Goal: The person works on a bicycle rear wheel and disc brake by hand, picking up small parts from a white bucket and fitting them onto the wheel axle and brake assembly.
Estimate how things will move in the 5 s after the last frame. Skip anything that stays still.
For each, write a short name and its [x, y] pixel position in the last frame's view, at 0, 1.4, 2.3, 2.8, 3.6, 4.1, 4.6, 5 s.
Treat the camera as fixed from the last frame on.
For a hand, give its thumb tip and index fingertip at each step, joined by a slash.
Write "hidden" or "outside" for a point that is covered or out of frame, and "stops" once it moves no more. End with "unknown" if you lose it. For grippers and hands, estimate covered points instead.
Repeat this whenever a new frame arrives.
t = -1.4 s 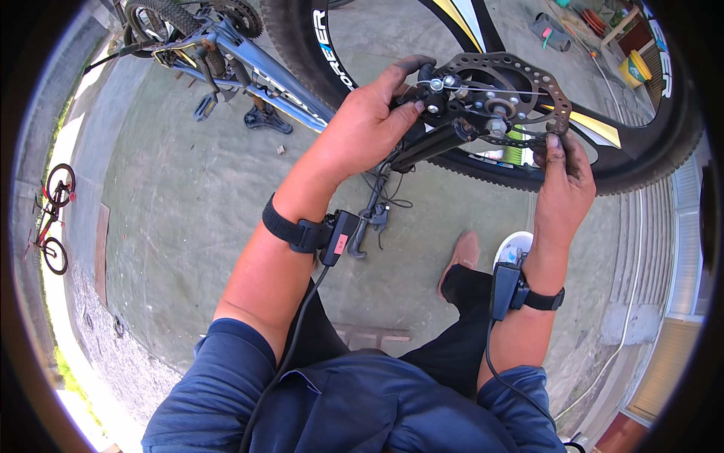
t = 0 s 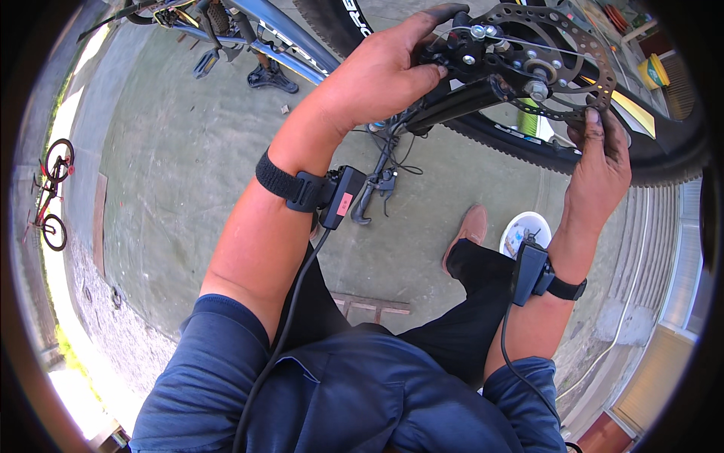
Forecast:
black bicycle wheel with disc rotor: [534, 68] [533, 70] [535, 69] [536, 69] [534, 69] [483, 46] [421, 18] [421, 18]
black disc brake caliper: [466, 51] [461, 49] [462, 48] [460, 46] [461, 46] [442, 31] [455, 8] [455, 8]
left hand: [438, 69]/[455, 8] [438, 70]/[448, 11] [440, 72]/[451, 11] [437, 68]/[443, 35] [441, 77]/[444, 38] [418, 69]/[417, 22] [329, 114]/[332, 85] [381, 209]/[381, 190]
right hand: [593, 114]/[594, 102] [592, 114]/[595, 103] [592, 114]/[595, 104] [591, 117]/[592, 105] [589, 117]/[591, 103] [634, 188]/[636, 172] [539, 290]/[539, 288] [505, 268]/[504, 268]

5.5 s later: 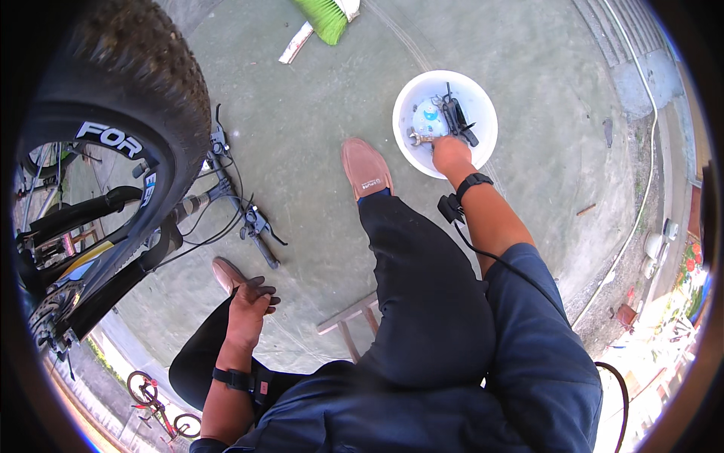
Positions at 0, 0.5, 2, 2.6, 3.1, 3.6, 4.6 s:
black folding multi-tool: [455, 116] [455, 116] [455, 116] [455, 116] [442, 115] [504, 191] hidden
left hand: [266, 297]/[263, 279] [274, 291]/[272, 274] [280, 286]/[277, 272] stops
right hand: [438, 150]/[436, 147] [434, 153]/[433, 150] [450, 133]/[440, 127] [437, 116]/[443, 127] [447, 110]/[443, 116] [506, 186]/[511, 190] [443, 132]/[448, 126]

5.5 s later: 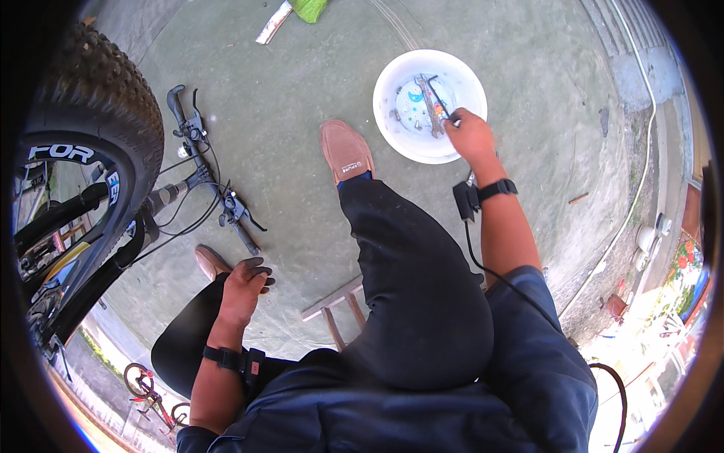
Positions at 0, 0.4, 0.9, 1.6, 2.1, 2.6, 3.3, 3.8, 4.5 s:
black bicycle wheel with disc rotor: [61, 258] [61, 258] [61, 258] [61, 258] [61, 258] [38, 209] [39, 198] [38, 208] [32, 268]
small silver bolt: hidden hidden [376, 96] [121, 353] [76, 297] stops
left hand: [263, 276]/[261, 261] [263, 282]/[261, 268] [252, 285]/[251, 262] [127, 364]/[126, 352] [79, 306]/[85, 295] [76, 298]/[82, 292] [75, 300]/[82, 292] unknown
right hand: [444, 123]/[454, 121] [417, 129]/[423, 124] [382, 93]/[378, 92] [119, 354]/[114, 340] [55, 279]/[60, 267] unknown

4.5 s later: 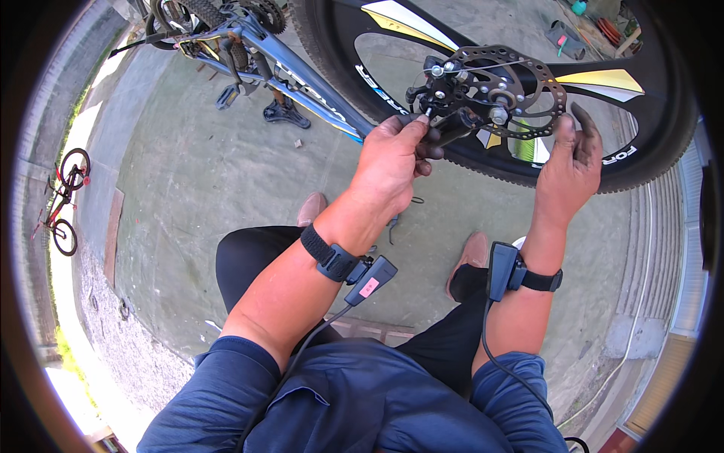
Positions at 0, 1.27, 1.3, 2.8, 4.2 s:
right hand: [568, 116]/[570, 109] [479, 112]/[473, 85] [479, 112]/[473, 85] [483, 119]/[477, 89] [474, 128]/[471, 85]

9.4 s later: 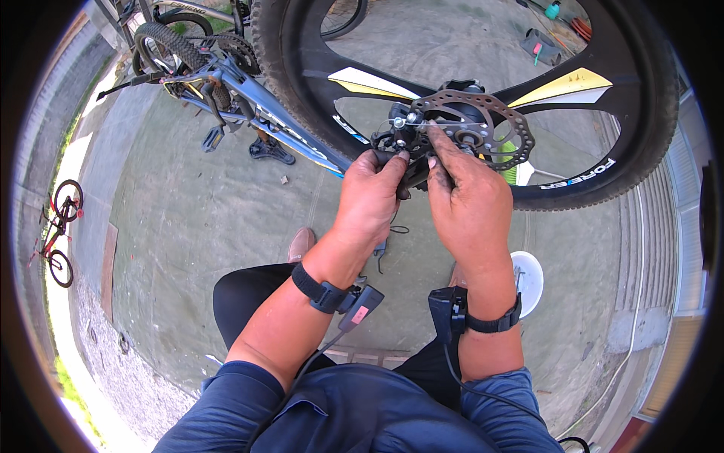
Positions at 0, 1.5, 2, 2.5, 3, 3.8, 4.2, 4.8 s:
small silver bolt: hidden hidden hidden hidden hidden hidden [410, 239] [428, 138]
left hand: [401, 149]/[406, 162] [403, 151]/[407, 162] [407, 155]/[407, 167] [408, 154]/[409, 166] [399, 159]/[396, 167] [415, 264]/[420, 249] [405, 243]/[401, 233] [430, 145]/[424, 143]

